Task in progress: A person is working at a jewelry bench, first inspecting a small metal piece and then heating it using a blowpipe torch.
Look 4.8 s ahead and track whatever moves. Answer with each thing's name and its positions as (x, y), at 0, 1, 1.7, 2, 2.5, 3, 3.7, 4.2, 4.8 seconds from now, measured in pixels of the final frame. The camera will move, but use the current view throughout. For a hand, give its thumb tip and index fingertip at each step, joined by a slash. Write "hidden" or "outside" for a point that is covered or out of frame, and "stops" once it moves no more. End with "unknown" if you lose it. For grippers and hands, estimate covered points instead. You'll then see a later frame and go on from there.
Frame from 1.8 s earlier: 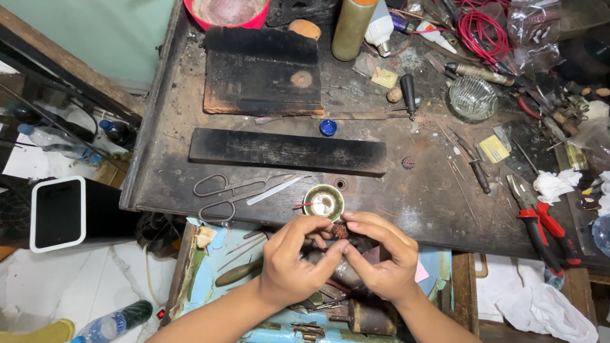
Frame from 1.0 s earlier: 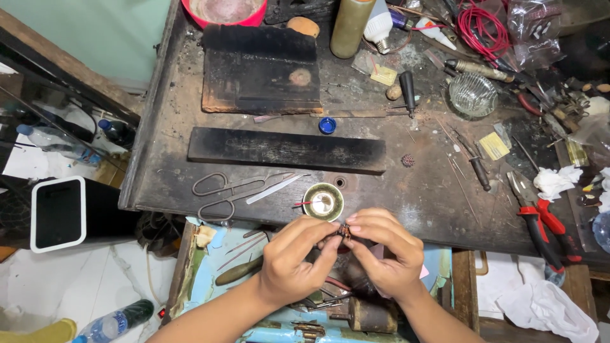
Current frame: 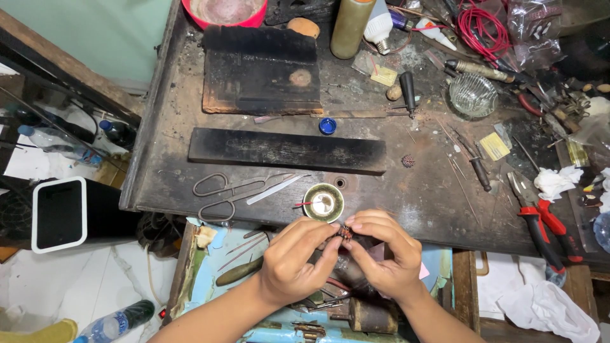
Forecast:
left hand: (337, 237)/(336, 228) (341, 242)/(338, 228) (343, 245)/(337, 229) (337, 241)/(344, 226) (332, 238)/(346, 211) (334, 237)/(346, 213) (347, 248)/(338, 227) (342, 243)/(339, 232) (349, 245)/(342, 228)
right hand: (345, 241)/(354, 229) (344, 244)/(349, 234) (345, 243)/(355, 228) (342, 248)/(365, 226) (349, 252)/(363, 233) (350, 251)/(364, 234) (357, 243)/(375, 229) (348, 243)/(364, 227) (361, 239)/(368, 222)

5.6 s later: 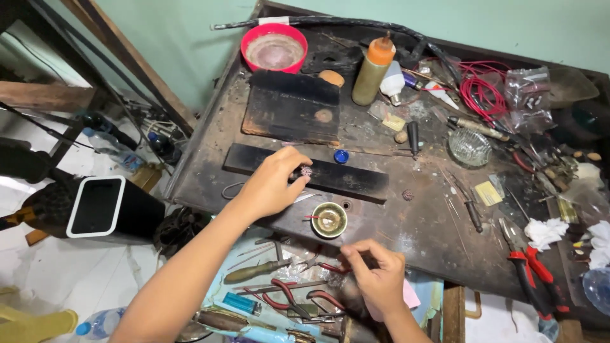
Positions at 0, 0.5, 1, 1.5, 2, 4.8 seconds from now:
light blue tool drawer: (310, 297) (310, 297) (310, 297) (310, 297) (310, 297) (296, 279)
left hand: (307, 177)/(310, 165) (310, 174)/(313, 161) (312, 176)/(314, 162) (312, 177)/(313, 159) (285, 182)/(289, 166) (129, 215)/(124, 200)
right hand: (345, 248)/(346, 254) (333, 260)/(336, 268) (329, 262)/(332, 269) (323, 267)/(325, 272) outside/(249, 309) (261, 319)/(258, 283)

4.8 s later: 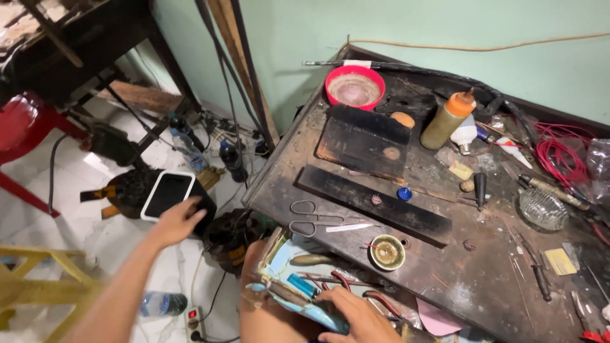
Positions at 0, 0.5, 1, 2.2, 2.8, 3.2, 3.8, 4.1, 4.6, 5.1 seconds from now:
blowpipe torch: hidden hidden (179, 168) (385, 298) (377, 305) (378, 308) (374, 304) (353, 285) (335, 261) (360, 282)
blue lighter: (303, 285) (303, 285) (303, 285) hidden (361, 271) (388, 268) (351, 277) (324, 279) stops
light blue tool drawer: (351, 305) (357, 309) (362, 312) (367, 301) stops
left hand: (204, 213)/(201, 199) (264, 156)/(268, 153) (180, 167)/(188, 168) (333, 283)/(314, 276) (361, 246)/(369, 252) (387, 247)/(397, 273) (367, 273)/(356, 277) (349, 314)/(349, 294) (329, 278)/(330, 263) (350, 307)/(353, 291)

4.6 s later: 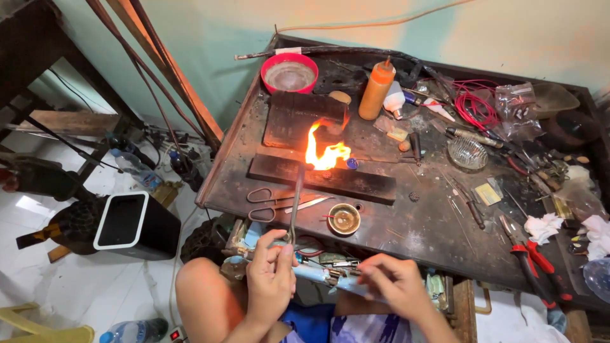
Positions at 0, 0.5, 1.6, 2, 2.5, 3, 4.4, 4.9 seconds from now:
blowpipe torch: (292, 232) (317, 245) (290, 241) (297, 232) (294, 242) (336, 245) (298, 245) (315, 246)
left hand: (288, 248)/(287, 235) (312, 269)/(312, 255) (286, 257)/(286, 243) (294, 250)/(291, 237) (292, 264)/(290, 249) (325, 272)/(335, 256) (295, 265)/(293, 250) (309, 270)/(310, 255)
right hand: (366, 268)/(360, 273) (356, 278)/(360, 291) (347, 277)/(352, 292) stops

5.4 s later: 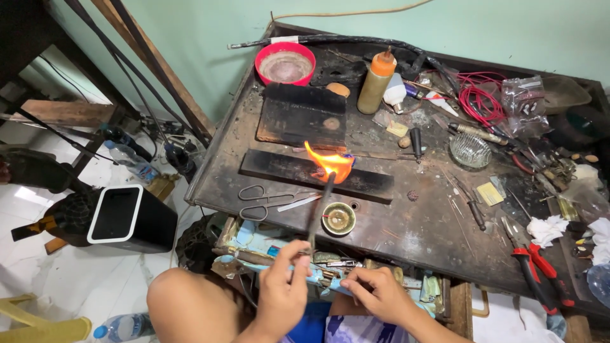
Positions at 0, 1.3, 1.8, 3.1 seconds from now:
blowpipe torch: (312, 238) (295, 246) (318, 247) (273, 215)
left hand: (305, 261)/(307, 246) (291, 271)/(291, 257) (310, 273)/(314, 258) (269, 230)/(267, 215)

